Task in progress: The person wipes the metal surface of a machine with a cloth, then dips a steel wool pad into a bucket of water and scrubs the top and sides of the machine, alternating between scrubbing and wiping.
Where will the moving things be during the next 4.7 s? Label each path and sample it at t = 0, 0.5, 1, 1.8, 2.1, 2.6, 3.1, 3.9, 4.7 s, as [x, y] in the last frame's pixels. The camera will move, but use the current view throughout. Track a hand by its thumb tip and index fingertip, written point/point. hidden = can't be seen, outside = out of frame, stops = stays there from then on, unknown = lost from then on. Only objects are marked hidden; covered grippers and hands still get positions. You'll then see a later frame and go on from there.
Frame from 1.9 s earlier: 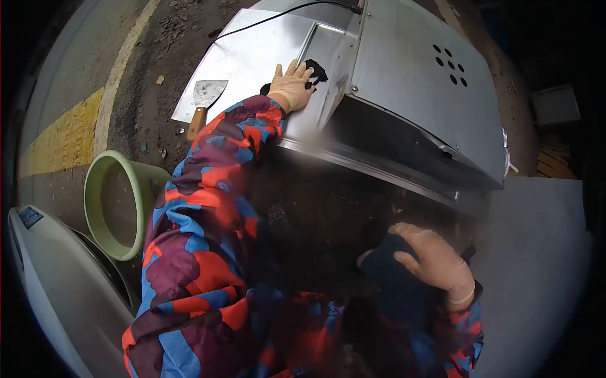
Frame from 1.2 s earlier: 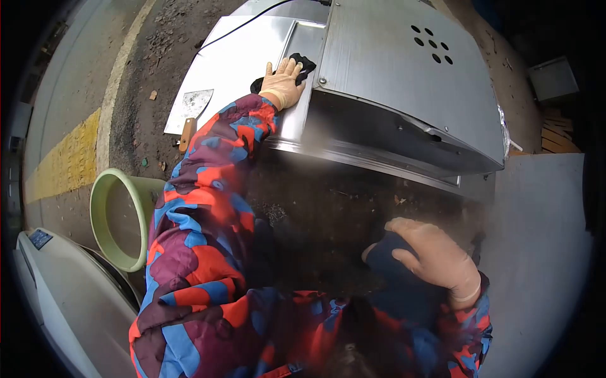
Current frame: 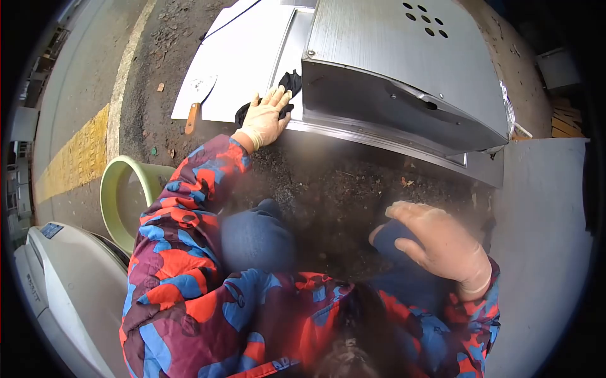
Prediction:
black cloth: [287, 87] [293, 105] [292, 97] [292, 112] [313, 129] [355, 132] [342, 131] [319, 131] [164, 191]
left hand: [287, 115]/[288, 93] [297, 138]/[303, 120] [284, 119]/[293, 98] [286, 133]/[299, 114] [302, 158]/[317, 142] [341, 149]/[358, 134] [428, 169]/[436, 165] [303, 139]/[305, 136] [154, 179]/[149, 159]
right hand: [402, 243]/[397, 211] [398, 257]/[393, 226] [396, 249]/[391, 219] [401, 250]/[400, 222] [402, 255]/[404, 234] [416, 275]/[419, 256] [423, 279]/[425, 258] [431, 252]/[430, 233] [292, 235]/[283, 211]

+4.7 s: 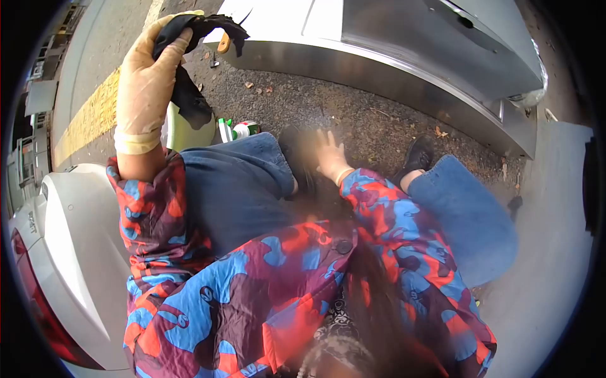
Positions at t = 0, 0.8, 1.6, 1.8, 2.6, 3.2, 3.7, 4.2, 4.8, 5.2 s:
black cloth: [194, 52] [126, 155] hidden hidden hidden hidden [155, 158] [155, 159] [150, 164] [138, 138]
steel wool pad: [307, 140] [270, 52] [178, 119] [160, 114] [126, 110] [135, 109] [141, 99] [148, 118] outside outside
left hand: [187, 33]/[186, 21] [121, 161]/[118, 155] [159, 161]/[156, 160] [157, 161]/[154, 160] [155, 160]/[155, 161] [158, 158]/[154, 161] [158, 159]/[155, 161] [156, 159]/[155, 160] [150, 159]/[150, 160] [141, 122]/[147, 119]
right hand: [321, 169]/[314, 142] [241, 46]/[232, 55] [173, 124]/[172, 124] [135, 131]/[137, 123] [98, 131]/[95, 124] [118, 125]/[116, 123] [124, 111]/[123, 106] [133, 117]/[128, 119] unknown

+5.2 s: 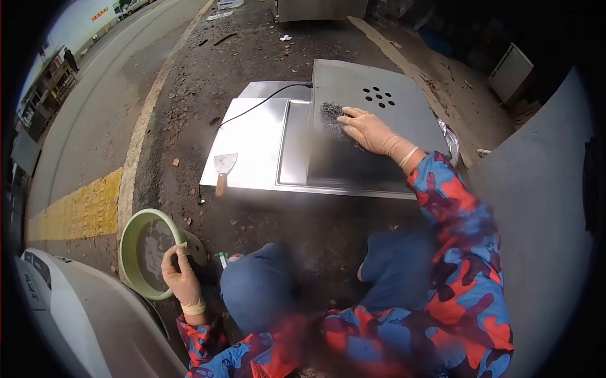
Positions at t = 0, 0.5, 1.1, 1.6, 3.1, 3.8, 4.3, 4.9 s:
black cloth: [176, 262] [218, 235] [220, 234] [222, 233] [229, 230] [232, 228] [233, 223] [234, 215]
steel wool pad: [333, 116] [331, 72] [331, 68] [335, 75] [323, 69] [311, 73] [300, 74] [308, 72]
left hand: [179, 250]/[182, 249] [208, 216]/[209, 216] [209, 216]/[211, 216] [212, 214]/[213, 216] [218, 212]/[219, 213] [221, 212]/[222, 211] [225, 207]/[226, 207] [226, 200]/[227, 201]
right hand: [347, 130]/[341, 118] [335, 77]/[335, 72] [334, 73]/[340, 71] [341, 82]/[345, 79] [326, 78]/[330, 74] [317, 83]/[319, 77] [310, 79]/[308, 74] [318, 79]/[315, 71]

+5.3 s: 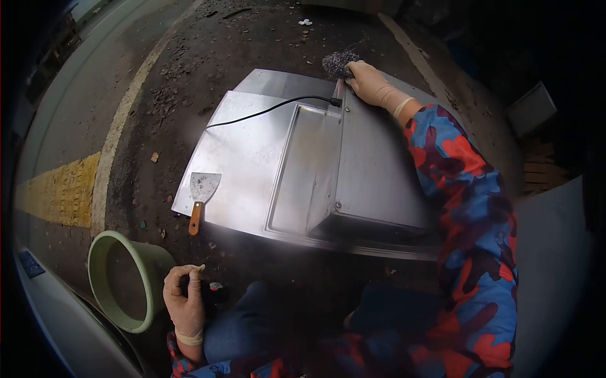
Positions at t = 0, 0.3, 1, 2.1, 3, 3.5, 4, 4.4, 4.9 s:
black cloth: [208, 294] [206, 290] [205, 292] [197, 300] [214, 299] stops
steel wool pad: [340, 64] [327, 68] [334, 56] [432, 93] [348, 69] [363, 98] [371, 97] [359, 70] [365, 177]
right hand: [348, 80]/[347, 70] [340, 78]/[337, 68] [345, 65]/[345, 58] [434, 106]/[435, 102] [358, 84]/[361, 79] [376, 113]/[381, 105] [378, 114]/[378, 104] [368, 80]/[368, 73] [381, 182]/[374, 164]

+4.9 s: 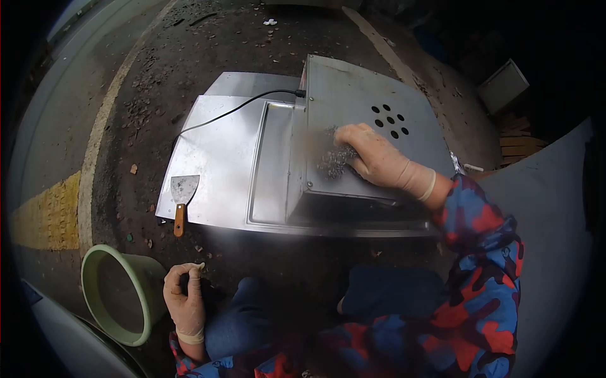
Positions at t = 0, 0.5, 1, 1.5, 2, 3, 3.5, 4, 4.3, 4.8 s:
black cloth: [207, 291] [191, 287] [204, 294] [204, 292] [202, 295] [204, 295] [219, 307] [215, 304] [217, 299] [220, 296]
steel wool pad: [332, 157] [312, 111] [296, 157] [286, 206] [272, 190] [302, 151] [381, 145] [387, 132] [387, 96] [377, 101]
left hand: [195, 272]/[195, 273] [201, 274]/[203, 273] [216, 282]/[218, 278] [215, 281]/[217, 278] [213, 284]/[216, 280] [214, 284]/[216, 281] [204, 281]/[205, 278] [201, 277]/[202, 276] [202, 276]/[203, 276] [203, 271]/[205, 271]
right hand: [348, 160]/[339, 144] [328, 117]/[315, 106] [314, 163]/[298, 152] [308, 203]/[286, 202] [300, 184]/[281, 177] [328, 166]/[322, 147] [390, 157]/[387, 142] [394, 147]/[391, 131] [394, 106]/[394, 99] [383, 113]/[383, 102]

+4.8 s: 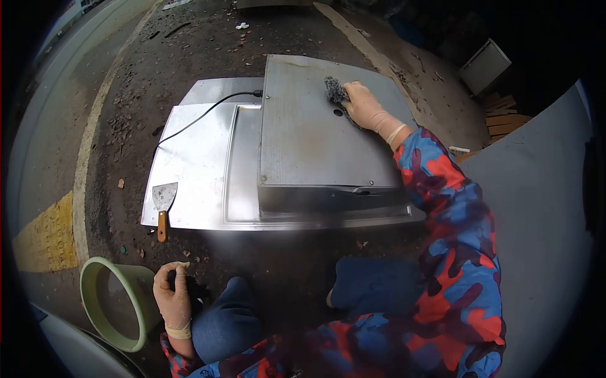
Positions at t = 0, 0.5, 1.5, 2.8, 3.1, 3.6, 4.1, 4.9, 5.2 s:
black cloth: [196, 292] [194, 291] [196, 287] [193, 286] [196, 283] [194, 284] [206, 274] [200, 278] [201, 278]
steel wool pad: [336, 91] [322, 120] [384, 80] [363, 62] [290, 48] [375, 67] [373, 62] [383, 76] [375, 75]
left hand: [179, 269]/[182, 269] [177, 268]/[179, 268] [183, 264]/[185, 264] [180, 265]/[181, 267] [181, 262]/[183, 263] [183, 262]/[186, 258] [193, 252]/[196, 250] [187, 257]/[190, 253] [190, 256]/[194, 254]
right hand: [343, 102]/[342, 91] [333, 130]/[329, 115] [392, 86]/[393, 82] [371, 69]/[369, 66] [300, 55]/[301, 50] [383, 72]/[382, 69] [384, 70]/[380, 65] [395, 81]/[391, 79] [383, 81]/[381, 77]

